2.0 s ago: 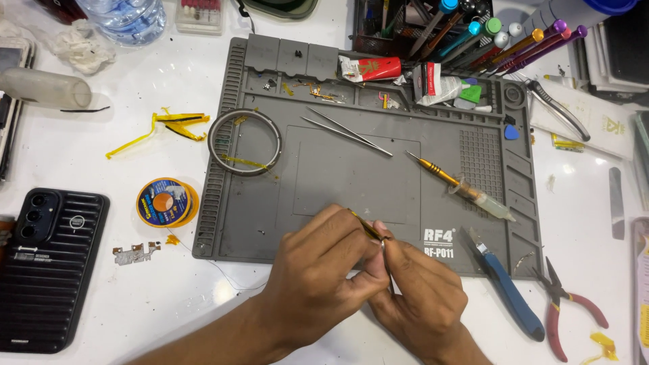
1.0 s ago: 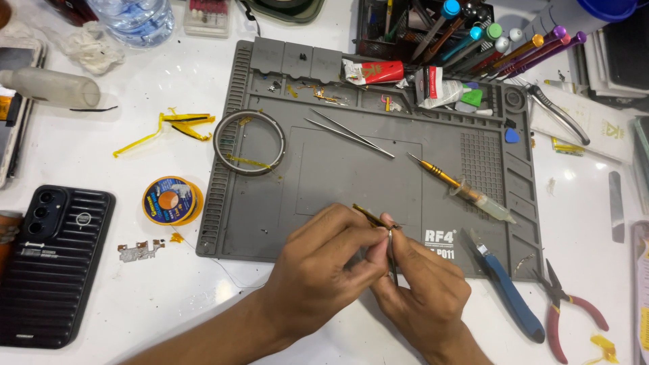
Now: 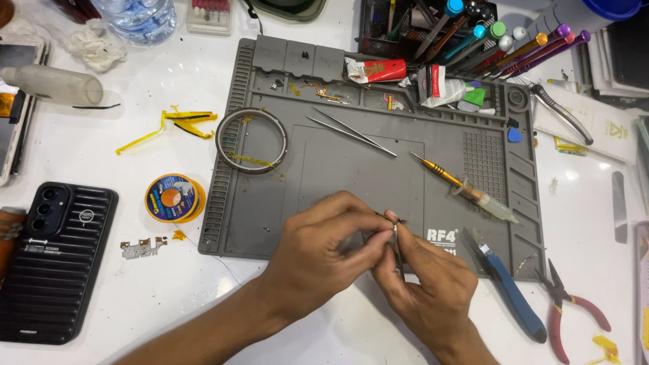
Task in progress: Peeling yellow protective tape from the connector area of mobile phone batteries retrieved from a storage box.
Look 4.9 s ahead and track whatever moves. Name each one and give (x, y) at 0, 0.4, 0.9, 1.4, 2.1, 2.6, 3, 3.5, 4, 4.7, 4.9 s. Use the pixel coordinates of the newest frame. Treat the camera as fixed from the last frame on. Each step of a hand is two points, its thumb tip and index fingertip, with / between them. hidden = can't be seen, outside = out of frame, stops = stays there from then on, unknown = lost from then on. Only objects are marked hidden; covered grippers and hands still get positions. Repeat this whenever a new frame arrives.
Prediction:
left hand: (385, 231)/(389, 228) (373, 224)/(372, 230) (393, 233)/(390, 223) (378, 236)/(380, 236) (387, 228)/(386, 225) (365, 228)/(360, 237) (389, 229)/(390, 222) (374, 235)/(364, 248) (385, 237)/(386, 221) (374, 232)/(367, 246) (365, 233)/(360, 243)
right hand: (388, 239)/(397, 223) (377, 242)/(397, 230) (390, 240)/(399, 224) (378, 242)/(396, 228) (384, 240)/(396, 224) (378, 241)/(396, 227) (389, 238)/(399, 225) (369, 253)/(388, 233) (393, 240)/(406, 223) (372, 250)/(388, 230) (369, 248)/(390, 232)

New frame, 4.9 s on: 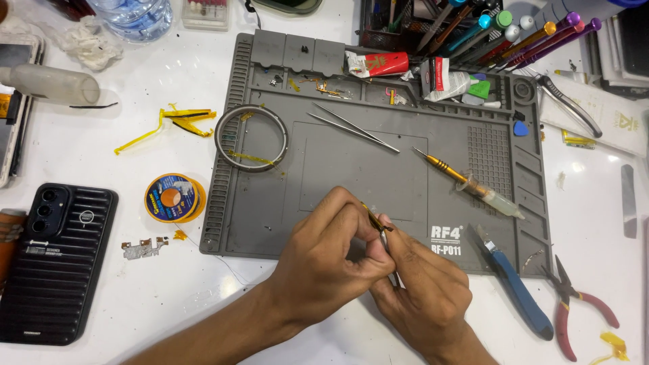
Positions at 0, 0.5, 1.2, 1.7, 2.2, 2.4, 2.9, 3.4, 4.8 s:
left hand: (366, 232)/(362, 243) (391, 234)/(392, 222) (374, 229)/(370, 234) (385, 229)/(390, 230) (375, 227)/(377, 223) (392, 230)/(388, 218) (374, 226)/(369, 236) (388, 226)/(385, 208) (369, 216)/(375, 217)
right hand: (371, 247)/(392, 230) (396, 235)/(407, 222) (373, 242)/(396, 229) (390, 237)/(401, 224) (393, 237)/(399, 222) (395, 236)/(404, 217) (373, 242)/(393, 225) (400, 236)/(403, 211) (399, 235)/(399, 220)

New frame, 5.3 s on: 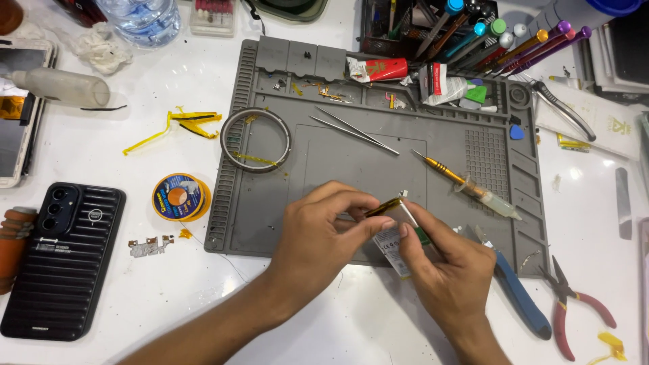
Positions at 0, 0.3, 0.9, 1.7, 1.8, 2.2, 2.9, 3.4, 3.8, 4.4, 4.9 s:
silver phone battery with yellow tape: (396, 235) (395, 233) (389, 232) (385, 234) (382, 232) (380, 234) (399, 231) (395, 233) (399, 230) (394, 233) (395, 232)
left hand: (387, 221)/(380, 206) (377, 214)/(380, 208) (363, 215)/(358, 221) (361, 209)/(363, 214) (358, 208)/(357, 216) (351, 205)/(355, 217) (379, 213)/(379, 207) (363, 208)/(367, 211) (373, 215)/(375, 202) (363, 213)/(360, 221) (364, 210)/(372, 204)
right hand: (404, 230)/(411, 206) (392, 227)/(403, 206) (386, 230)/(395, 210) (385, 235)/(394, 210) (382, 237)/(391, 210) (381, 236)/(391, 209) (394, 229)/(409, 202) (392, 231)/(405, 206) (394, 228)/(410, 201) (393, 228)/(403, 210) (390, 226)/(405, 204)

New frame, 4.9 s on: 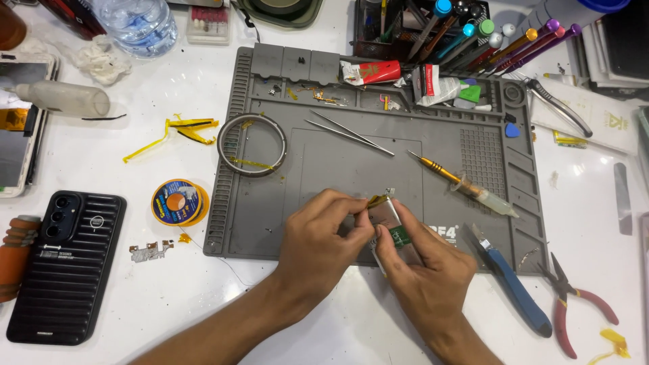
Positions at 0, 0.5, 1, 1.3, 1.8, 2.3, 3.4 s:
silver phone battery with yellow tape: (389, 231) (393, 230) (390, 232) (394, 230) (390, 233) (391, 233) (375, 236)
left hand: (359, 209)/(366, 203) (361, 210)/(362, 202) (350, 210)/(348, 219) (364, 214)/(366, 207) (346, 204)/(345, 211) (359, 213)/(365, 205) (348, 220)/(361, 206)
right hand: (385, 225)/(399, 203) (385, 229)/(405, 199) (383, 231)/(399, 204) (387, 228)/(406, 199) (385, 232)/(403, 205) (388, 234)/(398, 204) (393, 220)/(384, 213)

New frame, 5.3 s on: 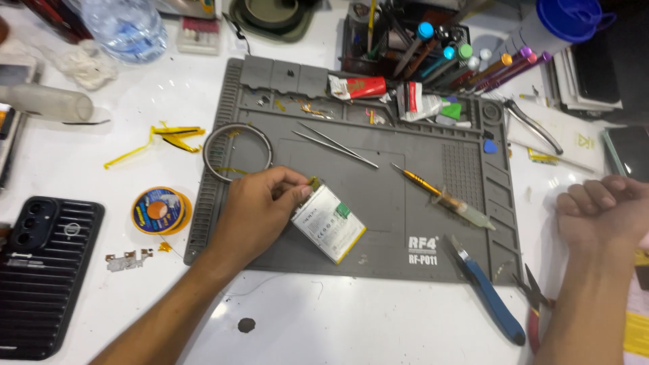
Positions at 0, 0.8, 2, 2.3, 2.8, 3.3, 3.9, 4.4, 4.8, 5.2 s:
left hand: (308, 195)/(310, 193) (309, 194)/(314, 195) (308, 193)/(315, 197) (308, 193)/(315, 196) (307, 193)/(315, 196) (307, 194)/(315, 197) (307, 193)/(315, 196) (279, 157)/(306, 213) (279, 156)/(282, 134) (279, 156)/(283, 133)
right hand: (623, 182)/(624, 194) (638, 200)/(645, 210) (641, 185)/(625, 157) (644, 189)/(633, 161) (648, 187)/(634, 162) outside/(640, 161) outside outside outside outside

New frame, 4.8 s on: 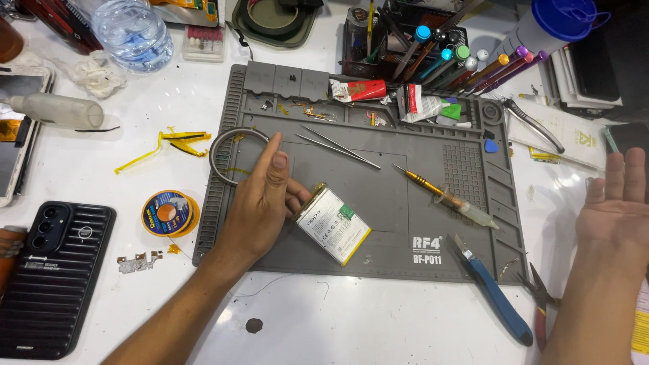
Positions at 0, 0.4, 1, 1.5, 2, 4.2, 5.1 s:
silver phone battery with yellow tape: (334, 224) (334, 224) (336, 227) (342, 220) (342, 221) (342, 221) (347, 213)
left hand: (281, 155)/(284, 133) (281, 154)/(285, 132) (273, 152)/(261, 117) (271, 150)/(280, 121) (251, 155)/(280, 115) outside (333, 193)/(332, 196)
right hand: outside outside outside outside outside (633, 181)/(635, 155) (370, 214)/(368, 189)

